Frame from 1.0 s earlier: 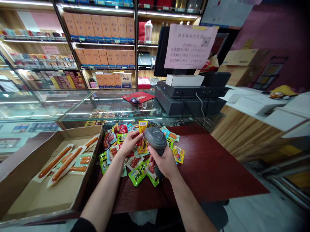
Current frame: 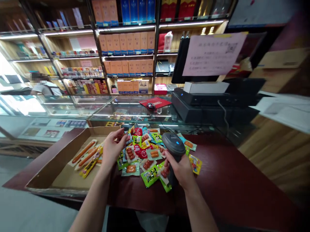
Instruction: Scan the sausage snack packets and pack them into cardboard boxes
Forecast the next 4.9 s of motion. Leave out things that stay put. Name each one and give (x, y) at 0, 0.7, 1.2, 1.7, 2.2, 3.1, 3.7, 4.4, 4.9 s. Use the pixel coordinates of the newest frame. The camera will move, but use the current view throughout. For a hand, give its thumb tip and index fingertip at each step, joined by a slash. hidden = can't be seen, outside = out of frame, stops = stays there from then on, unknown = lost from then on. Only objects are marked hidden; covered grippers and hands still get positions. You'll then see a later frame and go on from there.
gray handheld barcode scanner: (173, 145) (191, 155) (176, 158) (167, 162) (168, 162) (167, 158) (165, 154) (192, 160) (181, 161)
green sausage snack packet: (154, 154) (155, 147) (156, 143) (158, 144) (158, 144) (127, 138) (114, 147) (95, 159) (95, 159)
small yellow sausage packet: (165, 171) (165, 171) (165, 171) hidden hidden hidden hidden (170, 170) (159, 147)
left hand: (127, 135)/(125, 129) (157, 156)/(157, 154) (156, 143)/(155, 143) (158, 145)/(153, 142) (158, 145)/(155, 144) (128, 139)/(125, 136) (121, 140)/(118, 135) (173, 185)/(170, 168) (162, 151)/(162, 149)
right hand: (164, 151)/(164, 157) (181, 160)/(182, 167) (168, 164)/(171, 167) (161, 170)/(164, 171) (162, 169)/(165, 171) (159, 164)/(162, 169) (157, 161)/(161, 165) (182, 164)/(183, 168) (174, 167)/(176, 168)

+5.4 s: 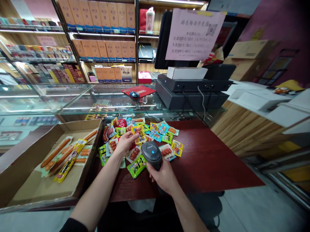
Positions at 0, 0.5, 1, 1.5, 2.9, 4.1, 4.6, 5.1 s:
gray handheld barcode scanner: (152, 154) (151, 154) (153, 154) (149, 146) (175, 146) (150, 154) (152, 153) (150, 150)
small yellow sausage packet: (139, 134) (139, 134) (138, 134) (80, 126) (35, 194) stops
green sausage snack packet: hidden hidden hidden hidden (150, 154) (140, 134) (140, 134) (99, 132)
left hand: (140, 134)/(138, 133) (140, 135)/(137, 134) (140, 134)/(138, 133) (79, 132)/(76, 127) (151, 157)/(154, 147) (138, 134)/(135, 132) (138, 135)/(136, 133) (97, 134)/(93, 131)
right hand: (147, 162)/(149, 162) (145, 163)/(149, 163) (147, 163)/(150, 162) (142, 154)/(146, 156) (167, 152)/(168, 155) (145, 162)/(147, 158) (146, 161)/(150, 161) (142, 159)/(147, 161)

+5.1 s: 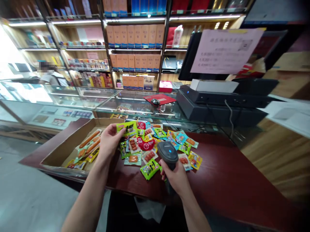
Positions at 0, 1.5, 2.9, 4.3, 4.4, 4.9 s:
gray handheld barcode scanner: (168, 153) (189, 158) (174, 159) (192, 157) (200, 160) (202, 163)
green sausage snack packet: (127, 128) (85, 147) stops
green sausage snack packet: hidden (170, 171) (163, 141) (87, 164) stops
left hand: (127, 129)/(123, 127) (173, 176)/(179, 161) (162, 140)/(159, 139) (160, 137)/(158, 134) (171, 142)/(170, 139) (185, 168)/(185, 158)
right hand: (160, 159)/(163, 163) (180, 163)/(181, 166) (167, 164)/(170, 168) (183, 161)/(183, 166) (190, 164)/(191, 170) (192, 166)/(193, 173)

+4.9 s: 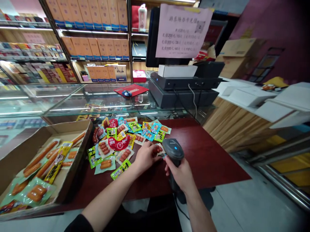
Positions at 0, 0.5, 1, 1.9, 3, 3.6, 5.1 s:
gray handheld barcode scanner: (173, 150) (170, 151) (147, 150) (141, 150) (150, 148) (175, 149) (144, 145)
small yellow sausage packet: (160, 150) (148, 145) (127, 137) (125, 136) (23, 183) stops
blue sausage snack packet: hidden (156, 153) (156, 153) (156, 153) hidden (157, 152) (132, 132)
left hand: (161, 157)/(159, 147) (147, 148)/(149, 144) (128, 137)/(125, 135) (123, 136)/(122, 135) (113, 140)/(113, 137) (153, 151)/(156, 144) (130, 134)/(129, 131)
right hand: (164, 156)/(167, 161) (161, 158)/(163, 162) (139, 158)/(143, 160) (133, 159)/(137, 160) (141, 157)/(145, 160) (166, 155)/(168, 160) (136, 153)/(141, 155)

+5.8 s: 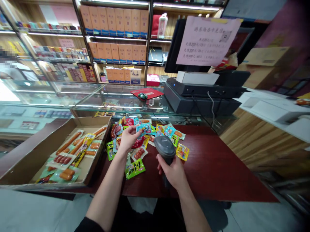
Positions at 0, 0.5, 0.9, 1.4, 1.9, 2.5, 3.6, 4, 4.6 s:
gray handheld barcode scanner: (165, 148) (151, 144) (168, 144) (200, 150) (192, 150) (153, 145) (157, 146) (150, 144) (167, 144)
blue sausage snack packet: (143, 129) (67, 129) (67, 158) stops
small yellow sausage packet: (182, 152) (182, 152) (182, 152) (184, 151) (174, 152) (146, 134) (141, 134) (96, 125) (89, 147)
left hand: (143, 131)/(140, 129) (68, 127)/(60, 124) (127, 126)/(122, 123) (181, 146)/(179, 143) (173, 155)/(170, 148) (146, 139)/(142, 134) (146, 137)/(141, 133) (95, 130)/(93, 125) (140, 130)/(140, 128)
right hand: (156, 154)/(159, 159) (143, 152)/(148, 155) (160, 150)/(161, 154) (190, 153)/(190, 158) (183, 154)/(183, 159) (146, 152)/(149, 154) (148, 152)/(152, 156) (141, 151)/(146, 154) (159, 150)/(162, 155)

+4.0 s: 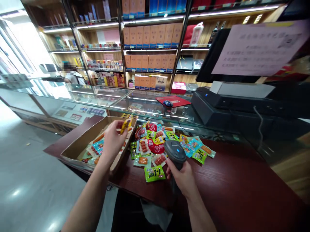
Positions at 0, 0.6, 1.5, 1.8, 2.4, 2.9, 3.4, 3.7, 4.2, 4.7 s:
gray handheld barcode scanner: (175, 153) (195, 158) (212, 166) (203, 166) (196, 165) (186, 158) (185, 155) (185, 155) (191, 158) (167, 150)
small yellow sausage packet: (126, 125) (118, 143) stops
blue sausage snack packet: hidden hidden (188, 149) (179, 146) (174, 156) (176, 141) (176, 141) (176, 140) (173, 127) (111, 153)
left hand: (128, 129)/(126, 125) (165, 137)/(165, 135) (183, 150)/(183, 146) (177, 144)/(179, 142) (172, 158)/(171, 149) (179, 146)/(173, 142) (178, 145)/(176, 141) (179, 145)/(176, 141) (176, 127)/(171, 124) (121, 127)/(117, 122)
right hand: (166, 158)/(169, 163) (185, 161)/(187, 167) (201, 169)/(201, 175) (193, 170)/(195, 175) (187, 169)/(190, 173) (178, 163)/(181, 167) (177, 161)/(180, 164) (177, 161)/(180, 165) (180, 162)/(182, 167) (159, 156)/(162, 159)

